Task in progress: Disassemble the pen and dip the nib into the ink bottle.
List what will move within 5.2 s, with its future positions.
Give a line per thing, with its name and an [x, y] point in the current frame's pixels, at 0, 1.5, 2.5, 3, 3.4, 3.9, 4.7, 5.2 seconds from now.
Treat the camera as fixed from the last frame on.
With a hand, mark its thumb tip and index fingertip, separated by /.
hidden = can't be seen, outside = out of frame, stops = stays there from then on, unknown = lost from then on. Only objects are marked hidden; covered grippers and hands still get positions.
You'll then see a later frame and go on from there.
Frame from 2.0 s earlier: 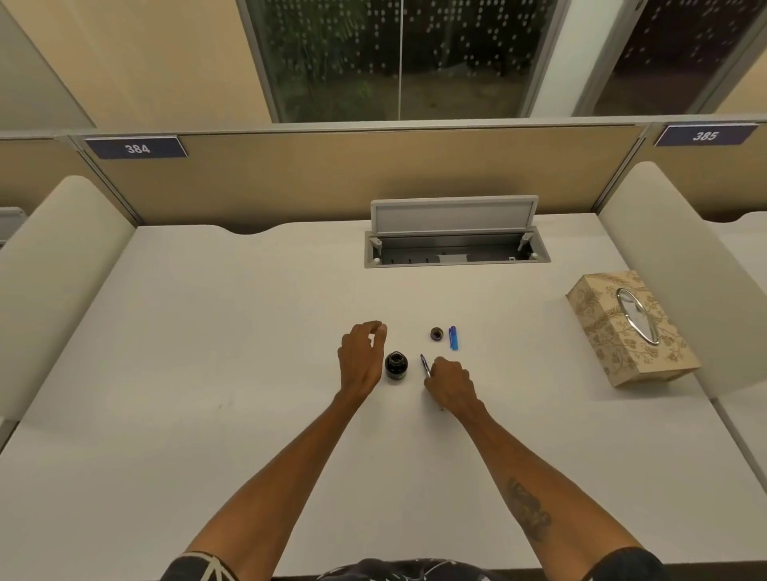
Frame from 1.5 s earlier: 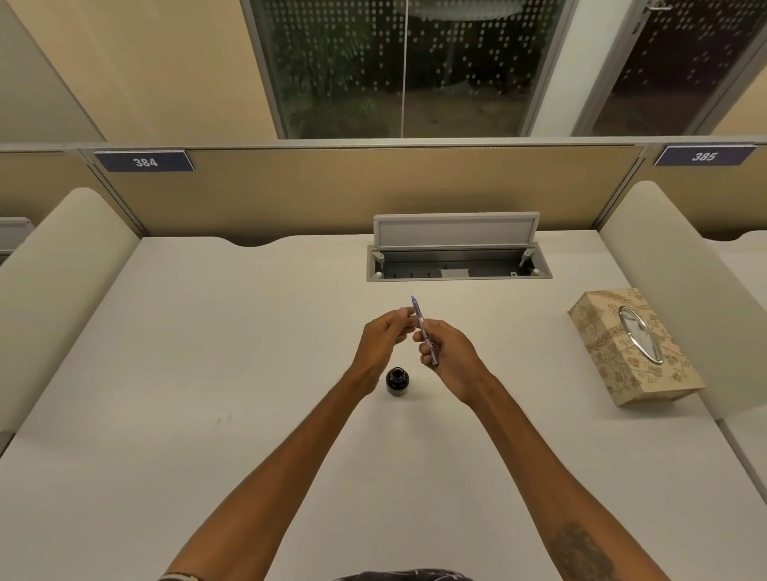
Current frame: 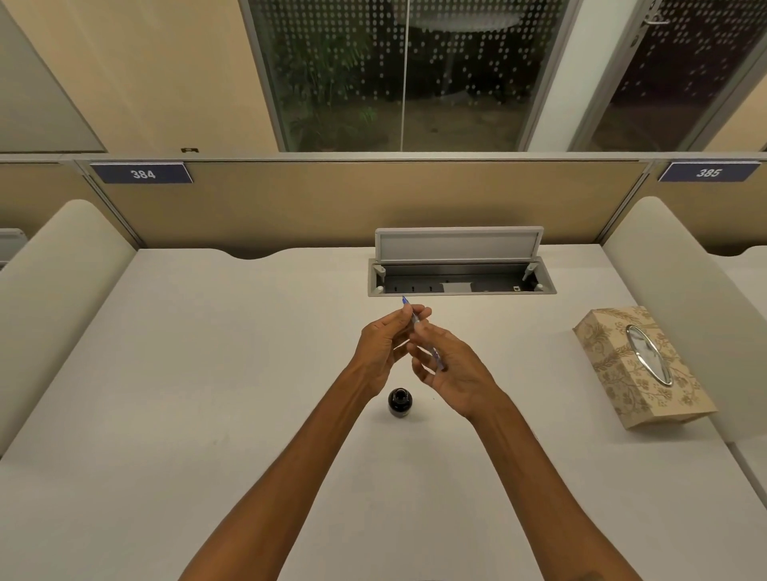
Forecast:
fountain pen nib section with converter: [413, 315] [404, 313] [423, 317] [421, 369] [412, 373] [409, 379] stops
silver pen barrel with blue end: [435, 353] [430, 357] [467, 349] [461, 348] [441, 352] [430, 363] stops
left hand: [406, 309]/[424, 312] [395, 303]/[413, 303] [411, 313]/[419, 317] [394, 353]/[401, 353] [398, 378]/[402, 376] [401, 387]/[405, 383] stops
right hand: [423, 322]/[411, 329] [420, 331]/[411, 335] [454, 324]/[449, 320] [442, 346]/[439, 350] [424, 350]/[425, 356] [414, 362]/[414, 367] [411, 369]/[409, 370] [416, 369]/[415, 369]

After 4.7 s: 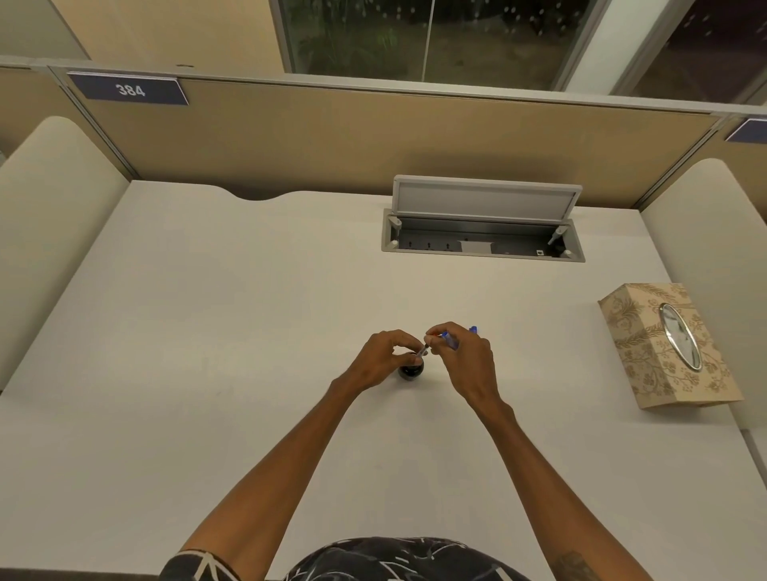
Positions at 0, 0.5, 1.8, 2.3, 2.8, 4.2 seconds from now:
right hand: [429, 337]/[427, 338] [435, 337]/[434, 336] [435, 338]/[448, 353] [438, 340]/[441, 344] stops

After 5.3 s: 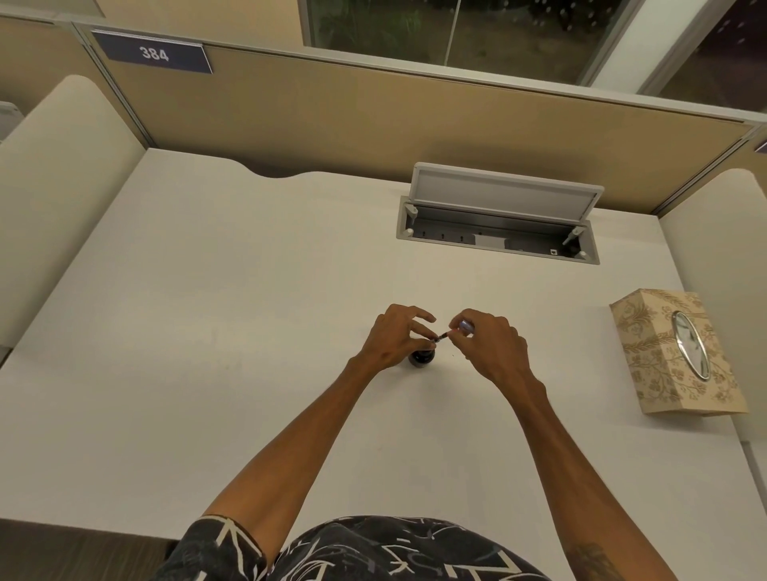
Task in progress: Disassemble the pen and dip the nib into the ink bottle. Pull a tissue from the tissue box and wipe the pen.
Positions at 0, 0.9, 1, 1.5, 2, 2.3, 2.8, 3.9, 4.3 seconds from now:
fountain pen nib section with converter: [437, 339] [437, 340] [437, 338] [437, 338] [437, 338] [439, 342] [443, 345] [456, 314] [456, 310]
silver pen barrel with blue end: [466, 327] [466, 325] [466, 325] [462, 327] [460, 327] [464, 329] [466, 339] [496, 369] [488, 374]
left hand: [432, 343]/[433, 339] [432, 343]/[432, 339] [433, 343]/[433, 338] [433, 342]/[433, 336] [436, 342]/[438, 333] [432, 329]/[435, 320] [428, 330]/[431, 326] [447, 311]/[452, 304] [448, 301]/[457, 292]
right hand: [456, 329]/[456, 333] [454, 328]/[455, 336] [456, 327]/[456, 337] [451, 329]/[450, 325] [455, 328]/[450, 334] [458, 329]/[453, 337] [461, 339]/[456, 344] [477, 337]/[473, 333] [477, 333]/[468, 331]

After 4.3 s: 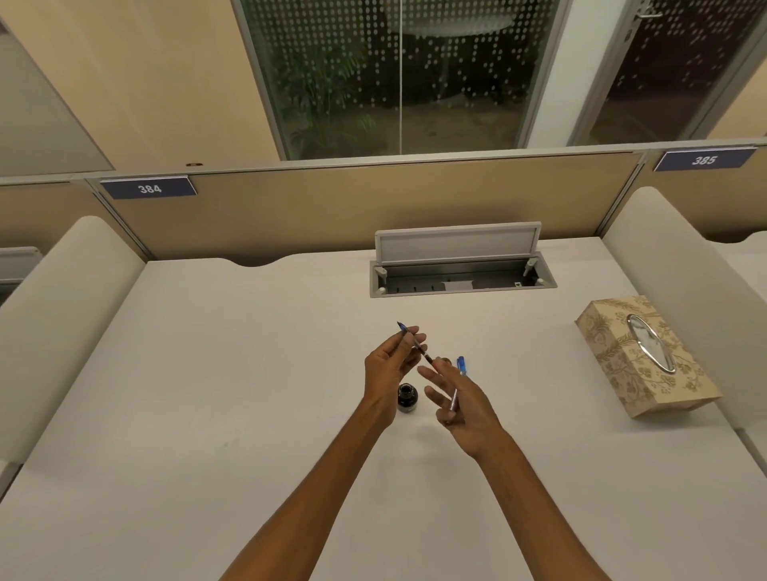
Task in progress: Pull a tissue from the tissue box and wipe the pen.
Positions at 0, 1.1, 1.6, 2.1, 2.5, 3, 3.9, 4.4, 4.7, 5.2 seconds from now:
fountain pen nib section with converter: [417, 346] [458, 362] [466, 369] [469, 368] [473, 369] [475, 371] [473, 369] [483, 371] stops
silver pen barrel with blue end: [455, 399] hidden hidden hidden hidden hidden hidden [700, 336] [705, 334] [706, 333]
left hand: [408, 339]/[415, 330] [449, 347]/[460, 343] [458, 353]/[468, 349] [462, 352]/[469, 349] [465, 354]/[474, 350] [467, 356]/[477, 352] [467, 354]/[476, 351] [480, 354]/[485, 352] [479, 354]/[484, 351] [479, 357]/[489, 354]
right hand: [437, 362]/[432, 363] [643, 336]/[633, 332] [652, 345]/[656, 340] [672, 341]/[670, 344] [668, 339]/[666, 340] [669, 339]/[669, 344] [656, 327]/[657, 332] [688, 333]/[684, 345] [694, 329]/[689, 337] [673, 334]/[673, 345]

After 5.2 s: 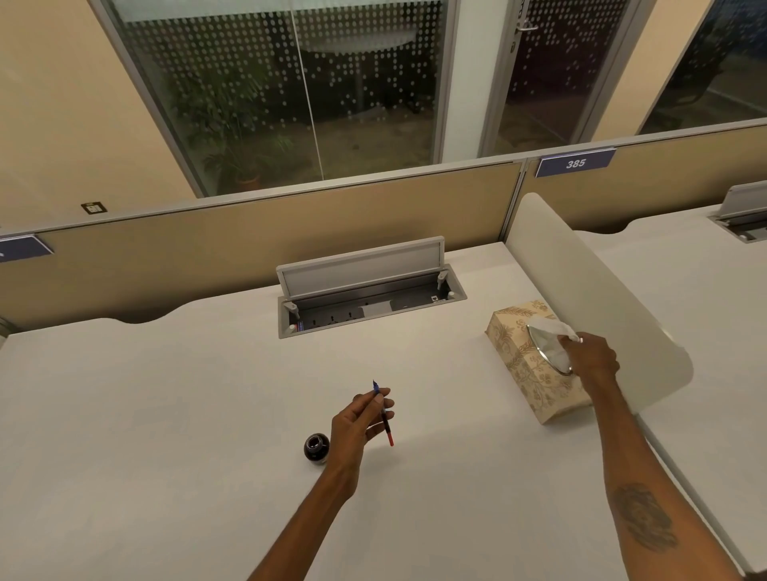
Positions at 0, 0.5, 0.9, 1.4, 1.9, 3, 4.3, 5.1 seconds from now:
fountain pen nib section with converter: [383, 414] [385, 413] [379, 414] [402, 418] [414, 417] [409, 418] [540, 382] [545, 369]
white tissue: [551, 335] [555, 339] [556, 333] [559, 335] [559, 338] [562, 329] [564, 327] [562, 323]
left hand: [377, 399]/[387, 393] [380, 399]/[390, 392] [373, 399]/[382, 392] [396, 402]/[407, 397] [409, 402]/[419, 398] [405, 402]/[414, 398] [538, 364]/[544, 370] [543, 369]/[540, 372]
right hand: [562, 338]/[565, 347] [572, 335]/[571, 340] [574, 328]/[572, 338] [576, 330]/[576, 345] [574, 331]/[579, 332] [576, 331]/[573, 347] [571, 324]/[577, 341] [569, 319]/[574, 337]

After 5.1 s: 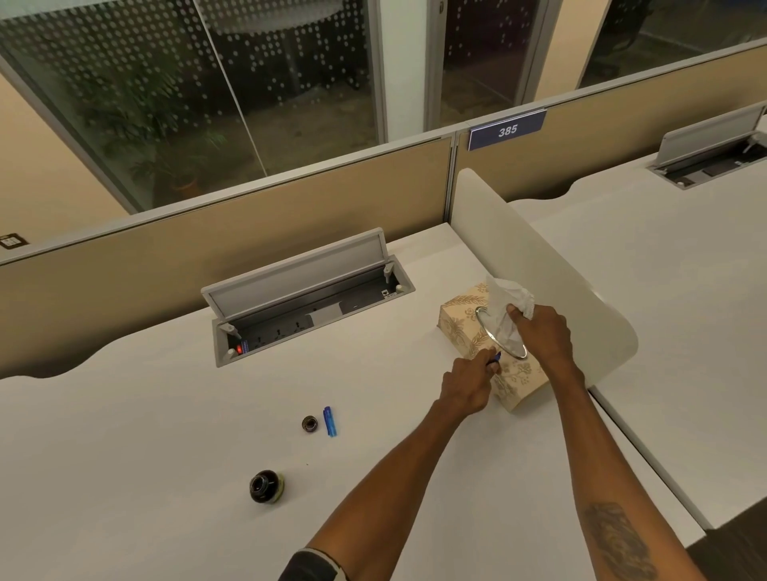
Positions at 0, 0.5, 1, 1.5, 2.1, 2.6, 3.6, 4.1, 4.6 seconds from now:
fountain pen nib section with converter: [494, 361] [489, 358] [433, 359] [305, 412] [168, 478] [115, 485] [102, 479] [107, 469] [112, 441]
silver pen barrel with blue end: hidden hidden hidden hidden hidden [259, 396] [234, 419] [203, 432] [198, 464]
white tissue: [506, 309] [513, 313] [488, 293] [356, 354] [220, 450] [141, 487] [143, 442] [122, 437] [109, 420]
left hand: [492, 362]/[491, 364] [491, 358]/[489, 366] [426, 341]/[437, 347] [297, 390]/[310, 382] [150, 451]/[183, 442] [103, 451]/[132, 444] [79, 459]/[111, 434] [101, 460]/[106, 435] [113, 455]/[111, 447]
right hand: [511, 306]/[520, 321] [525, 286]/[529, 308] [489, 271]/[491, 286] [353, 337]/[365, 315] [213, 419]/[224, 399] [184, 454]/[216, 354] [192, 398]/[185, 398] [143, 429]/[147, 400] [139, 405]/[128, 412]

